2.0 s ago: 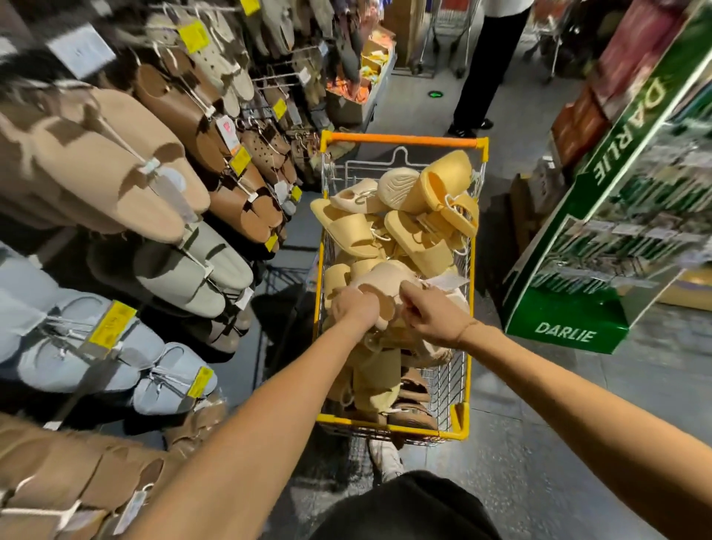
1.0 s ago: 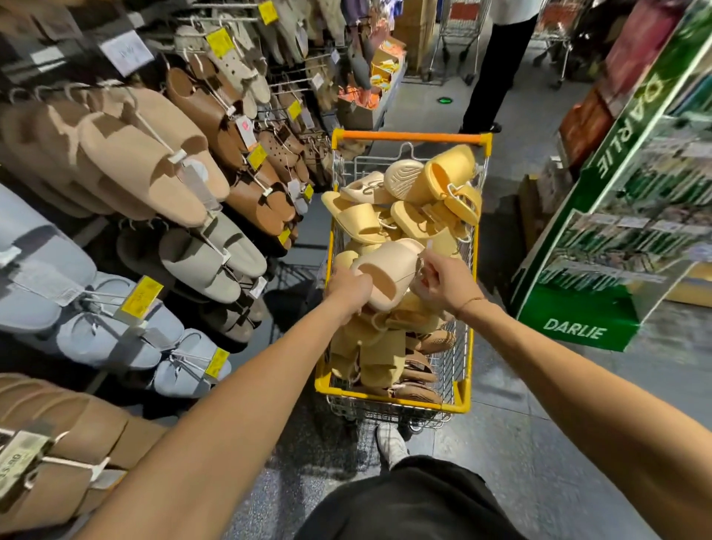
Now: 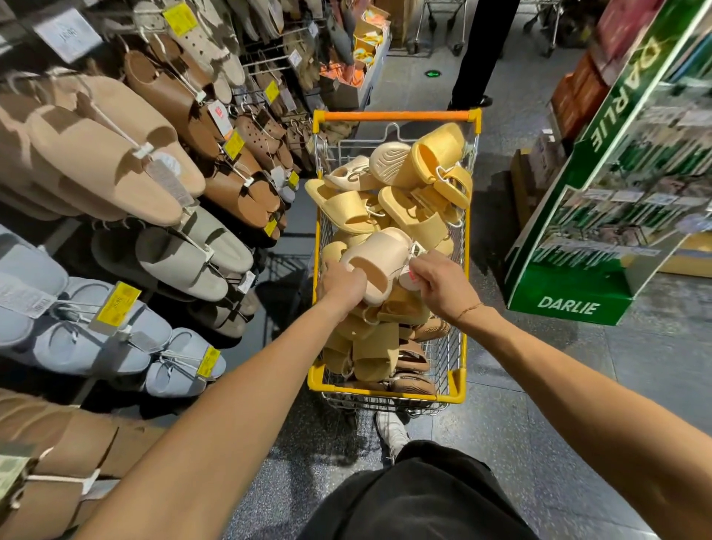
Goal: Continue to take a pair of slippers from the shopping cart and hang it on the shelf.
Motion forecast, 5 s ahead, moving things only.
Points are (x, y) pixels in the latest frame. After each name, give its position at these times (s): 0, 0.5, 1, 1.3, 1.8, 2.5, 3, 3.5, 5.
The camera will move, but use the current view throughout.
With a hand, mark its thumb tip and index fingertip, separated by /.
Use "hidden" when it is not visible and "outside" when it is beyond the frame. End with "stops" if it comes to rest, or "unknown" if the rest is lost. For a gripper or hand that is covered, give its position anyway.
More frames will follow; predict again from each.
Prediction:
cream slippers with round tag: (384, 267) (370, 266) (309, 273) (198, 254) outside hidden hidden hidden hidden
left hand: (354, 273)/(334, 262) (341, 259)/(323, 268) (306, 248)/(275, 235) (224, 264)/(196, 247) outside unknown
right hand: (418, 274)/(420, 282) (378, 302)/(375, 301) (288, 192)/(285, 189) (160, 179)/(149, 171) outside unknown

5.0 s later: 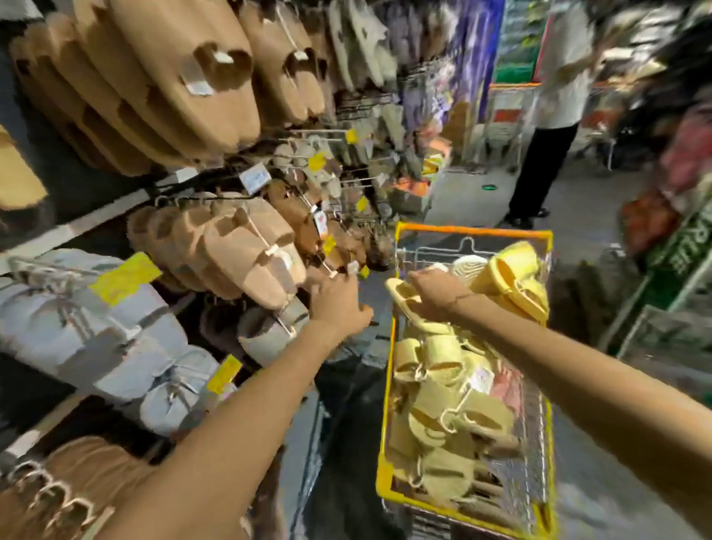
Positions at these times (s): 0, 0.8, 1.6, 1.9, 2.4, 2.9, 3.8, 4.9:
pale yellow slippers: (456, 412) (464, 393) (449, 392) (432, 409) (340, 366) (243, 397) outside outside
left hand: (368, 307)/(354, 288) (447, 387)/(439, 384) (427, 362)/(419, 379) (406, 346)/(398, 357) (319, 270)/(320, 283) (185, 250)/(197, 260) outside unknown
right hand: (405, 303)/(409, 280) (468, 381)/(469, 376) (453, 372)/(456, 362) (434, 371)/(416, 333) (352, 295)/(345, 305) (278, 323)/(279, 298) outside outside

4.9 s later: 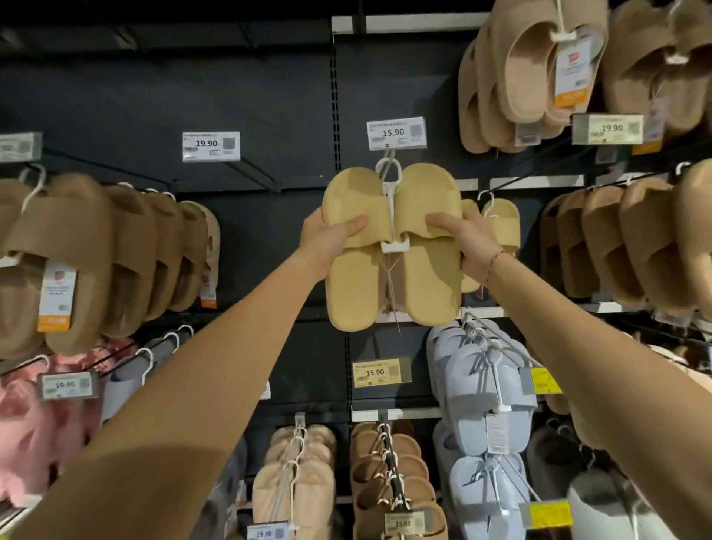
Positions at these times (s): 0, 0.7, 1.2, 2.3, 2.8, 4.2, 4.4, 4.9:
left hand: (368, 219)/(352, 210) (360, 227)/(343, 240) (439, 314)/(433, 313) outside outside outside outside outside
right hand: (426, 217)/(437, 212) (423, 218)/(425, 225) (481, 343)/(499, 336) outside unknown

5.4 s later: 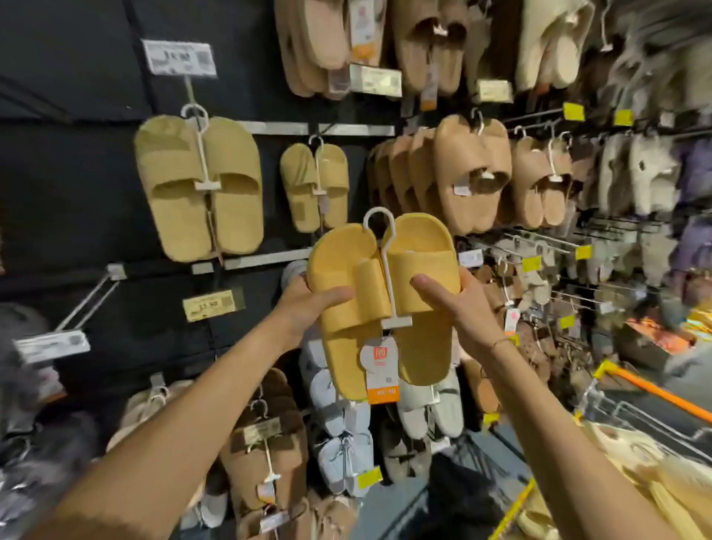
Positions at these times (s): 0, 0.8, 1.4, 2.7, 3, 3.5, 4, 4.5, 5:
bright yellow slippers: (386, 303) (205, 205) (209, 182) stops
left hand: (354, 292)/(343, 279) (149, 144)/(136, 165) (162, 129)/(146, 151) (334, 290)/(327, 289) (422, 372)/(412, 364) (577, 470)/(557, 461) (605, 514)/(602, 521) outside (591, 521)/(572, 533)
right hand: (414, 283)/(426, 270) (218, 128)/(272, 161) (218, 120)/(265, 148) (343, 290)/(361, 281) (468, 388)/(481, 379) (685, 537)/(710, 521) (675, 533)/(688, 537) (627, 535)/outside (616, 534)/(630, 528)

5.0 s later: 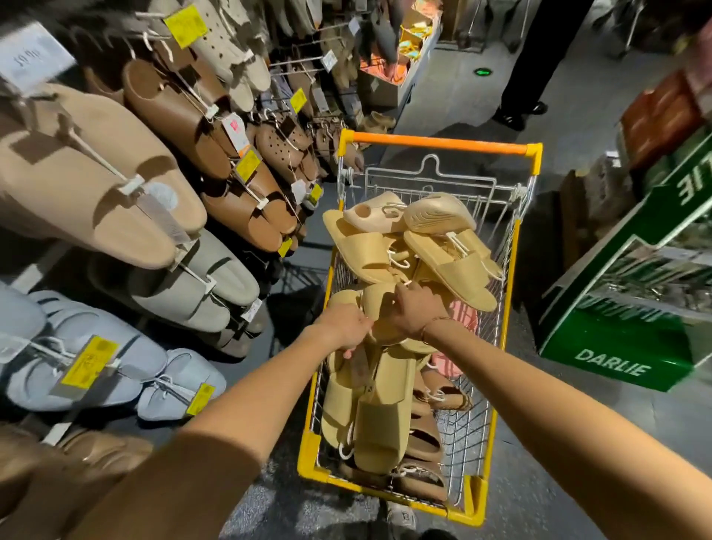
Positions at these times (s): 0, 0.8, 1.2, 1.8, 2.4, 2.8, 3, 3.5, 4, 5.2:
pale yellow slippers: (367, 320) (263, 311) (17, 397) hidden hidden hidden hidden hidden hidden hidden
left hand: (369, 318)/(359, 341) (204, 206)/(222, 206) outside unknown
right hand: (389, 311)/(397, 295) (276, 306)/(301, 233) outside/(32, 287) unknown

